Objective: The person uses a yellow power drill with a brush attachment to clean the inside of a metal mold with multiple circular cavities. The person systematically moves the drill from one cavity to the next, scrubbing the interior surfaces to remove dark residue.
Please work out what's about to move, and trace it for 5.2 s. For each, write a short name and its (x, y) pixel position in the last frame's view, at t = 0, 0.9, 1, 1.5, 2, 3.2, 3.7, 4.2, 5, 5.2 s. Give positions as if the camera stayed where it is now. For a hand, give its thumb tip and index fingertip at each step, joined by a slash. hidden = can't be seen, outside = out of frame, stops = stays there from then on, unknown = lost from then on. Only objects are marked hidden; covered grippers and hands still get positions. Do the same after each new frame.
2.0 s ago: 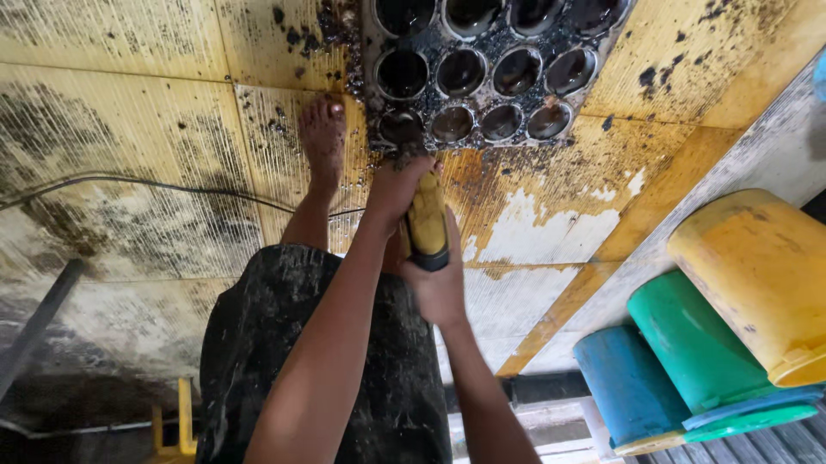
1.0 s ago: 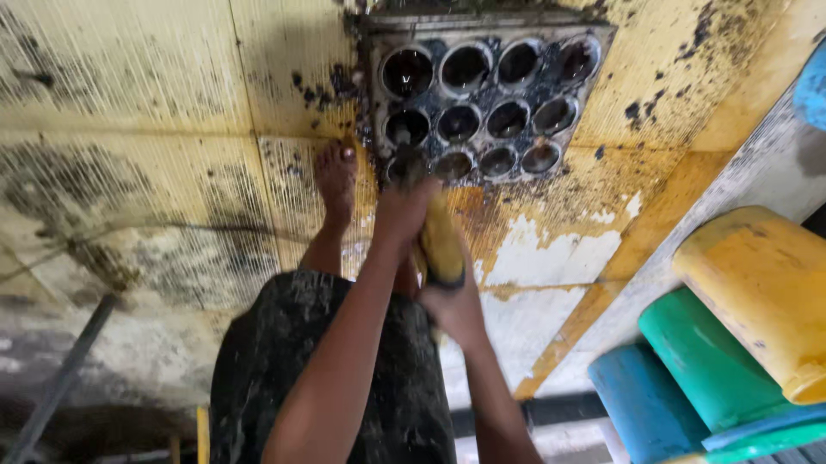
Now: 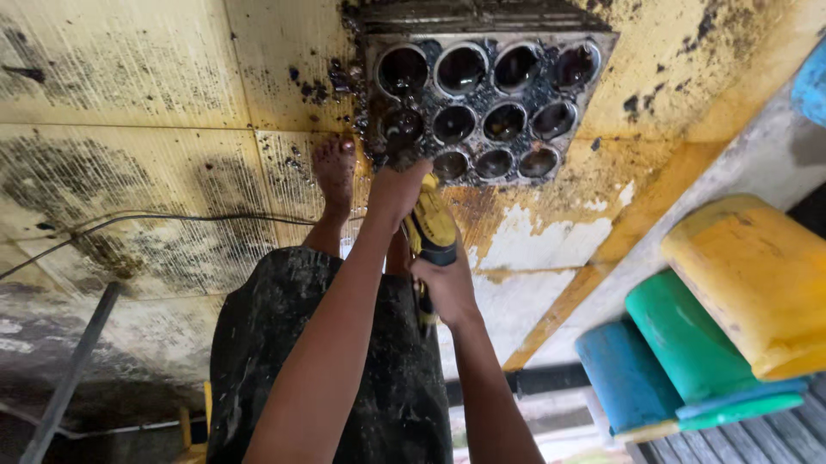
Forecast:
yellow power drill: (431, 217) (441, 215) (433, 211) (447, 203) (435, 199) (474, 200) (484, 199) (477, 200) (516, 209) (517, 203)
left hand: (427, 164)/(423, 177) (448, 157)/(429, 169) (436, 154)/(427, 167) (441, 147)/(428, 166) (426, 145)/(425, 157) (470, 142)/(466, 154) (477, 146)/(463, 165) (469, 143)/(468, 151) (516, 148)/(503, 160) (511, 146)/(502, 160)
right hand: (408, 263)/(421, 212) (417, 264)/(447, 212) (414, 265)/(438, 207) (423, 248)/(434, 213) (415, 248)/(438, 197) (447, 246)/(468, 207) (462, 249)/(483, 211) (458, 250)/(488, 199) (488, 251)/(519, 215) (492, 243)/(512, 216)

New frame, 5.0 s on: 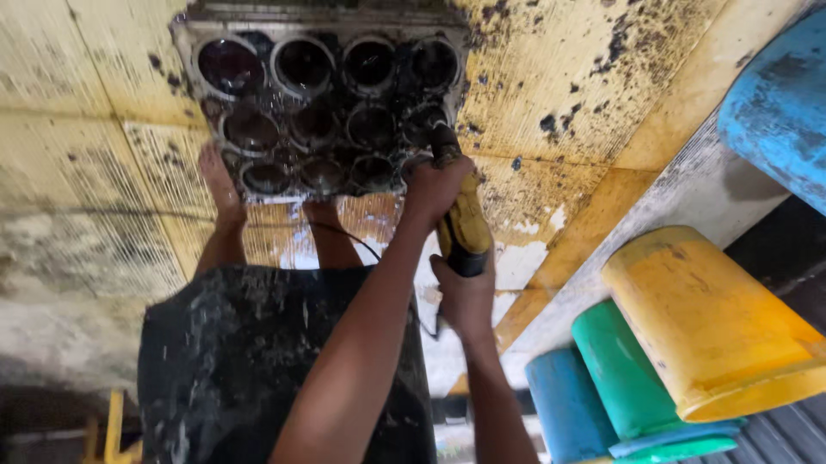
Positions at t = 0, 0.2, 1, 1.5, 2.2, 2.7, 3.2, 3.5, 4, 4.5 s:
yellow power drill: (463, 219) (465, 213) (461, 209) (462, 182) (498, 158) (492, 170) (450, 198) (434, 188) (441, 180) (434, 182)
left hand: (464, 158)/(452, 169) (459, 155)/(451, 169) (460, 148)/(452, 166) (463, 115)/(458, 132) (489, 96)/(475, 126) (487, 110)/(470, 138) (447, 126)/(446, 146) (443, 112)/(427, 139) (447, 110)/(431, 139) (438, 112)/(422, 142)
right hand: (435, 262)/(466, 225) (439, 253)/(459, 226) (437, 261)/(467, 225) (437, 241)/(472, 185) (478, 212)/(489, 198) (471, 222)/(493, 194) (422, 258)/(469, 188) (404, 238)/(437, 191) (414, 233)/(427, 213) (406, 233)/(426, 197)

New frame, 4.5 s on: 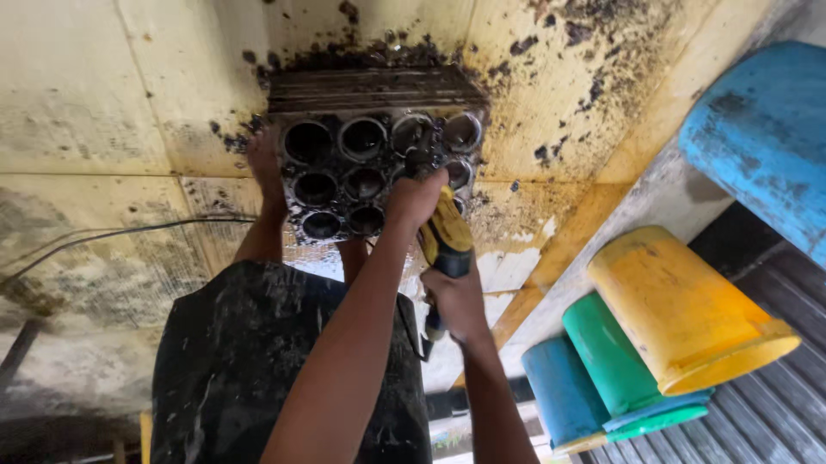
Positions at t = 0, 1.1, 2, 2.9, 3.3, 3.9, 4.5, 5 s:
yellow power drill: (447, 227) (415, 236) (361, 238) (350, 222) (359, 197) (475, 161) (504, 245) (564, 298)
black twelve-cup metal mold: hidden hidden hidden hidden hidden outside (52, 220) (392, 151)
left hand: (448, 167)/(433, 189) (407, 173)/(402, 192) (353, 184)/(360, 197) (340, 154)/(346, 177) (335, 145)/(346, 167) outside (208, 261)/(214, 234) (368, 194)/(376, 198)
right hand: (426, 275)/(440, 241) (391, 278)/(410, 248) (335, 293)/(360, 229) (325, 290)/(337, 214) (343, 260)/(360, 215) (479, 206)/(486, 167) (528, 281)/(505, 254) (563, 350)/(561, 313)

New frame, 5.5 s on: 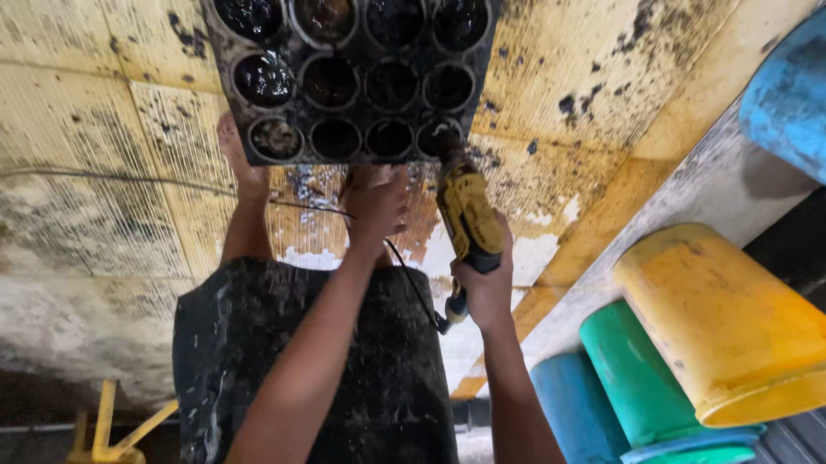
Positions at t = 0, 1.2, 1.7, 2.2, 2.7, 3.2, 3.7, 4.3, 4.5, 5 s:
yellow power drill: (469, 214) (425, 229) (421, 230) (433, 236) (383, 236) (393, 227) (344, 236) (348, 220) (350, 218) (344, 232)
left hand: (400, 178)/(401, 188) (426, 173)/(412, 180) (422, 176)/(411, 184) (438, 184)/(423, 196) (398, 182)/(392, 178) (398, 171)/(389, 171) (347, 189)/(352, 199) (355, 174)/(356, 187) (354, 172)/(355, 183) (350, 171)/(351, 182)
right hand: (453, 278)/(489, 219) (403, 274)/(438, 215) (396, 274)/(433, 212) (399, 279)/(444, 224) (357, 277)/(403, 221) (372, 269)/(406, 206) (323, 288)/(359, 227) (317, 272)/(360, 212) (316, 268)/(358, 205) (315, 278)/(360, 205)

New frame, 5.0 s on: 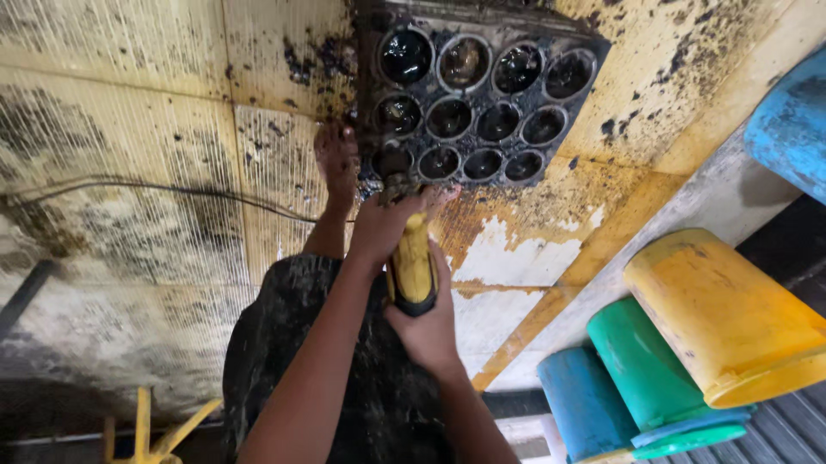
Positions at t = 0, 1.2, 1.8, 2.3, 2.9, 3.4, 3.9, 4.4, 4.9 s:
yellow power drill: (412, 258) (466, 232) (499, 233) (481, 235) (480, 221) (530, 236) (531, 229) (555, 219) (540, 189)
left hand: (418, 203)/(413, 210) (476, 183)/(462, 192) (511, 183)/(493, 188) (489, 184)/(482, 188) (477, 173)/(472, 186) (540, 192)/(522, 201) (539, 180)/(525, 195) (559, 167)/(539, 176) (549, 130)/(531, 145)
right hand: (390, 299)/(431, 236) (435, 271)/(481, 222) (476, 281)/(521, 222) (457, 278)/(499, 223) (463, 270)/(500, 209) (505, 286)/(547, 234) (513, 269)/(551, 216) (531, 266)/(579, 204) (520, 230)/(564, 171)

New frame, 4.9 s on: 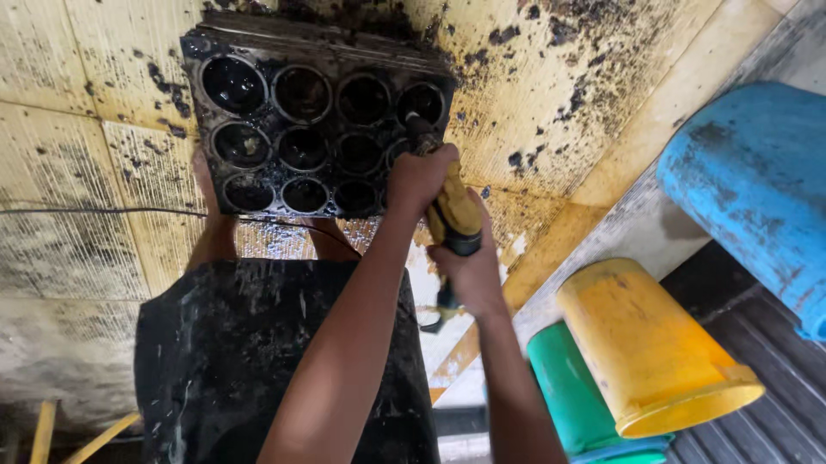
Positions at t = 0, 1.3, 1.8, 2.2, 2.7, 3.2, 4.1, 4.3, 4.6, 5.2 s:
yellow power drill: (452, 206) (438, 205) (372, 224) (389, 198) (388, 190) (326, 203) (378, 167) (391, 146) (477, 181) (486, 203)
black twelve-cup metal mold: hidden hidden hidden hidden hidden hidden outside outside outside (56, 76)
left hand: (457, 148)/(445, 162) (440, 155)/(420, 175) (376, 165)/(378, 180) (392, 142)/(385, 165) (388, 137)/(381, 160) (333, 134)/(341, 157) (374, 115)/(366, 154) (162, 60)/(205, 89) outside (85, 241)/(97, 231)
right hand: (430, 249)/(471, 189) (406, 252)/(425, 222) (358, 273)/(393, 203) (352, 251)/(397, 191) (354, 240)/(395, 178) (304, 256)/(347, 174) (357, 218)/(374, 171) (390, 210)/(401, 176) (473, 208)/(472, 189) (504, 240)/(488, 234)

